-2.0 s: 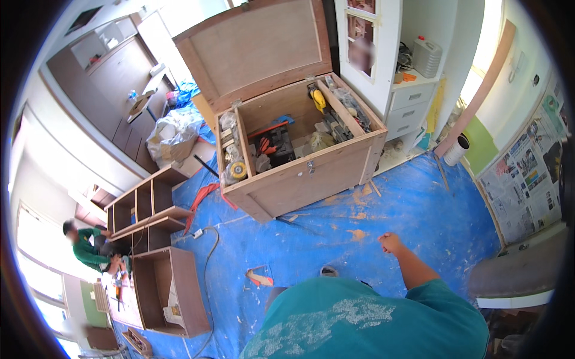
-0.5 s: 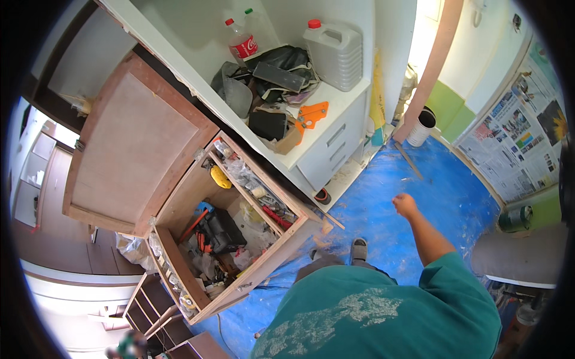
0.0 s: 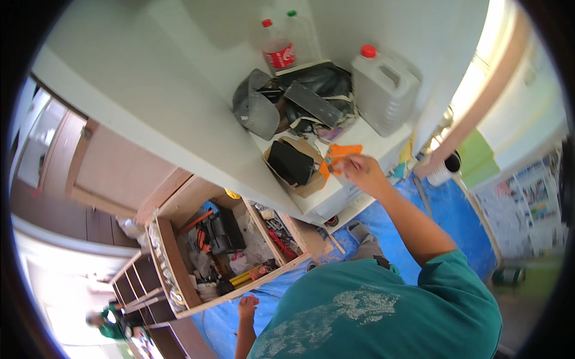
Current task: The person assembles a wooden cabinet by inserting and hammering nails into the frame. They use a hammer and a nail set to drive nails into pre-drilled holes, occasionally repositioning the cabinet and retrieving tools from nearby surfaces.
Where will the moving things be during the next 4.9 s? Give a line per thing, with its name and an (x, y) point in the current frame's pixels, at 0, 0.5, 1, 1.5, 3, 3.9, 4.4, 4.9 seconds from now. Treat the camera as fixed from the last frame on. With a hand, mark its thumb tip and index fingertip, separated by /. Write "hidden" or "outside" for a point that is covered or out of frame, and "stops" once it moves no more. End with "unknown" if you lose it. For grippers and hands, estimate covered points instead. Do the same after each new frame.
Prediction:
long metal file with black handle: hidden hidden (257, 44) (336, 7) (366, 203) outside outside outside
wooden sanding block with dark face: (313, 103) (313, 103) (313, 103) (313, 103) (341, 241) outside outside (430, 351)
left hand: (252, 295)/(256, 300) (325, 314)/(328, 318) (334, 311)/(337, 313) (326, 245)/(330, 253) (356, 245)/(322, 208) outside outside (426, 356)/(432, 348)
right hand: (340, 165)/(340, 170) (267, 97)/(263, 95) (251, 38)/(249, 31) outside (370, 213)/(362, 212) outside outside unknown

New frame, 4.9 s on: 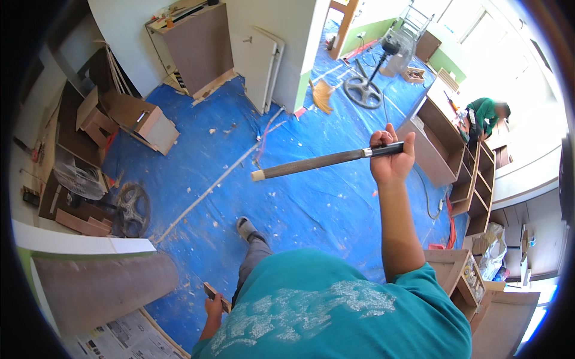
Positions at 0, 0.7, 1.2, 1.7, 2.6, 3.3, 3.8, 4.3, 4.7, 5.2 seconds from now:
long metal file with black handle: (328, 161) (287, 145) (253, 131) (221, 105) hidden (197, 58) (189, 71) (182, 83) (172, 86) (164, 81)
wooden sanding block with dark face: (217, 297) (162, 197) (147, 240) (123, 141) (152, 21) (194, 2) stops
left hand: (220, 292)/(214, 295) (163, 194)/(159, 198) (152, 232)/(154, 243) (128, 138)/(123, 142) (150, 26)/(148, 21) (187, 6)/outside (149, 37)/(146, 41) (137, 99)/(135, 101) (132, 107)/(131, 109) (135, 107)/(135, 108)
right hand: (414, 133)/(392, 127) (280, 151)/(287, 151) (236, 126)/(242, 127) (213, 101)/(218, 102) (221, 79)/(224, 81) (198, 55)/(198, 58) (181, 77)/(183, 79) (176, 82)/(182, 83) (164, 86)/(170, 85) (155, 89)/(160, 87)

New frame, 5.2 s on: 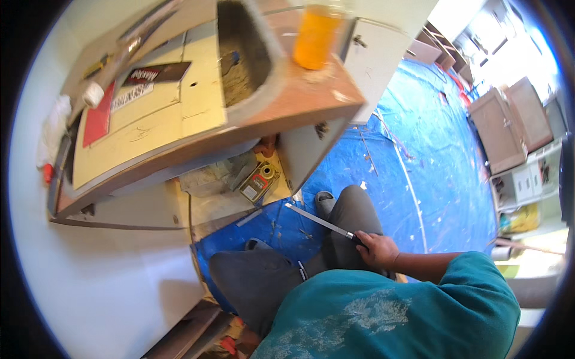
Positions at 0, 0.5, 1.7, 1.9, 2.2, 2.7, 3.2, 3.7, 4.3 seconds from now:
long metal file with black handle: (328, 225) (379, 203) (376, 127) (378, 136) (374, 122) (381, 125) (373, 134) (358, 129) (387, 156)
left hand: (253, 320)/(251, 320) (207, 298)/(208, 296) (347, 93)/(337, 65) (346, 93)/(337, 66) (345, 93)/(338, 66) (345, 96)/(336, 68) (342, 96)/(333, 67) (330, 92)/(334, 66) (338, 92)/(365, 90)
right hand: (361, 249)/(359, 236) (390, 248)/(382, 235) (380, 164)/(384, 134) (382, 167)/(386, 139) (377, 149)/(380, 120) (385, 154)/(384, 124) (375, 141)/(367, 115) (360, 142)/(354, 114) (394, 153)/(378, 138)

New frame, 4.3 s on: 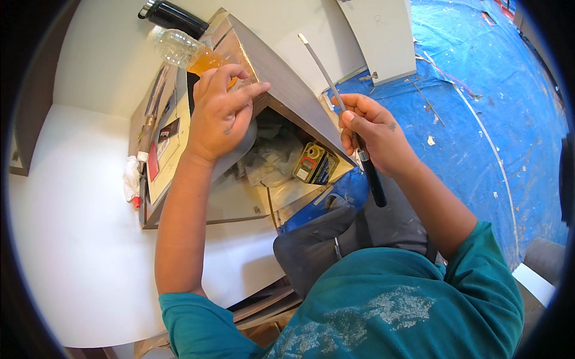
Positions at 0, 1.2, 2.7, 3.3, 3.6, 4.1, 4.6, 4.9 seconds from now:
long metal file with black handle: (346, 117) (311, 114) (384, 163) (387, 186) stops
left hand: (245, 101)/(262, 84) (246, 101)/(221, 75) (248, 103)/(251, 79) (260, 98)/(263, 88) (254, 97)/(258, 89) (260, 94)/(257, 91) (259, 98)/(255, 83) (263, 99)/(258, 80)
right hand: (344, 113)/(333, 103) (315, 122)/(293, 91) (373, 147)/(365, 126) (382, 176)/(375, 162) stops

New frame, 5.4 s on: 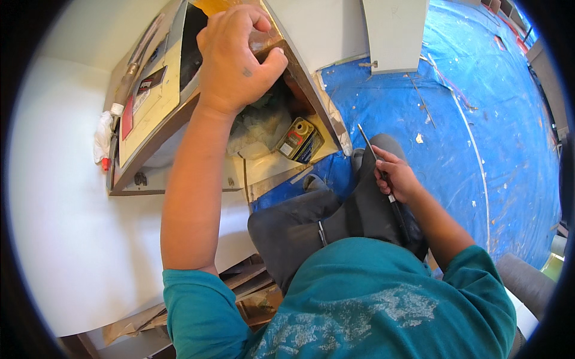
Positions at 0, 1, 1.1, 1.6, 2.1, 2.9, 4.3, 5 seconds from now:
long metal file with black handle: (384, 176) (292, 120) (215, 109) (134, 102) (149, 62) (166, 51) (154, 67) (154, 67)
steel claw hammer: hidden hidden hidden hidden hidden hidden (309, 83) (299, 99)
left hand: (275, 49)/(270, 26) (313, 215)/(296, 186) (230, 191)/(214, 171) (136, 118)/(131, 104) (138, 87)/(132, 79) (145, 72)/(137, 66) (254, 61)/(231, 44) (258, 62)/(237, 44)
right hand: (379, 163)/(373, 148) (284, 150)/(266, 125) (304, 180)/(293, 144) (461, 180)/(457, 190) (417, 243)/(421, 244) (429, 241)/(430, 237) (330, 94)/(325, 82) (329, 104)/(322, 90)

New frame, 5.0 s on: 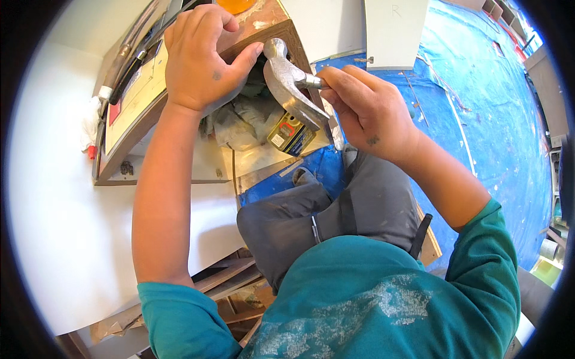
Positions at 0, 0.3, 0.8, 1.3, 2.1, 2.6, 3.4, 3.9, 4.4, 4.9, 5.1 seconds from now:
steel claw hammer: (301, 83) (332, 93) (373, 173) (373, 168) (315, 90) (305, 79) (303, 91) (303, 91) (303, 83) (350, 144) (370, 168)
left hand: (258, 43)/(239, 22) (248, 44)/(233, 25) (274, 32)/(274, 10) (271, 33)/(269, 10) (241, 28)/(234, 7) (241, 30)/(234, 8) (241, 32)/(232, 10) (242, 33)/(234, 10) (242, 32)/(234, 8) (265, 36)/(277, 10) (278, 31)/(296, 18)
right hand: (331, 91)/(326, 75) (353, 111)/(351, 102) (382, 178)/(384, 178) (382, 176)/(382, 175) (319, 96)/(324, 96) (312, 93)/(319, 92) (313, 90)/(321, 92) (312, 91)/(321, 93) (313, 89)/(322, 92) (356, 151)/(363, 154) (376, 176)/(382, 178)

